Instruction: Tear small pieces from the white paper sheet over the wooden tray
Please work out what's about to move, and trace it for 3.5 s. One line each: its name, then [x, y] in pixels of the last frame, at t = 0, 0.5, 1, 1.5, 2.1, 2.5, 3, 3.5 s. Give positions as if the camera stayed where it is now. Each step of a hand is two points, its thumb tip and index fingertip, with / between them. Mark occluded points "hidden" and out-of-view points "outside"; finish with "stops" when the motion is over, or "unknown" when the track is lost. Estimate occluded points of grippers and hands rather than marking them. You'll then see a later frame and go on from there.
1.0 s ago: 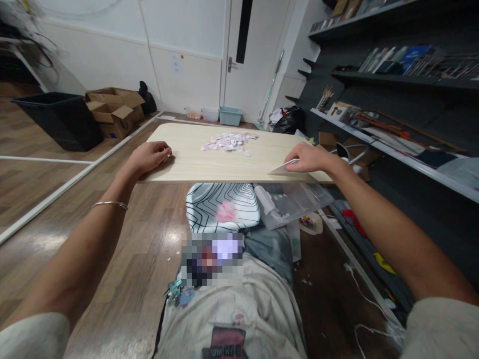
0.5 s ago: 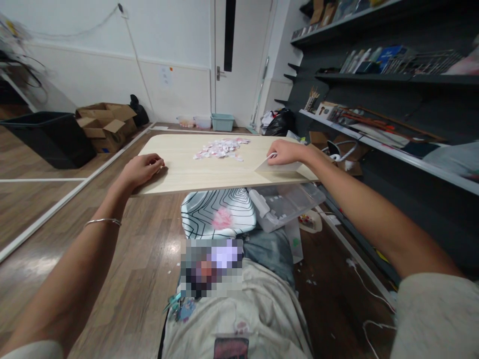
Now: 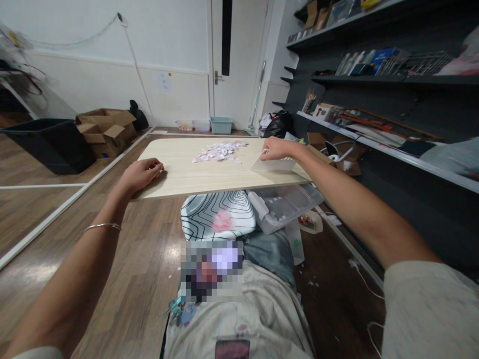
right hand: [264, 160]/[269, 156] [262, 160]/[264, 155] [256, 157]/[260, 151] [264, 157]/[265, 157] [263, 161]/[266, 162] [262, 164]/[267, 159] [259, 161]/[264, 158] [258, 160]/[260, 162]

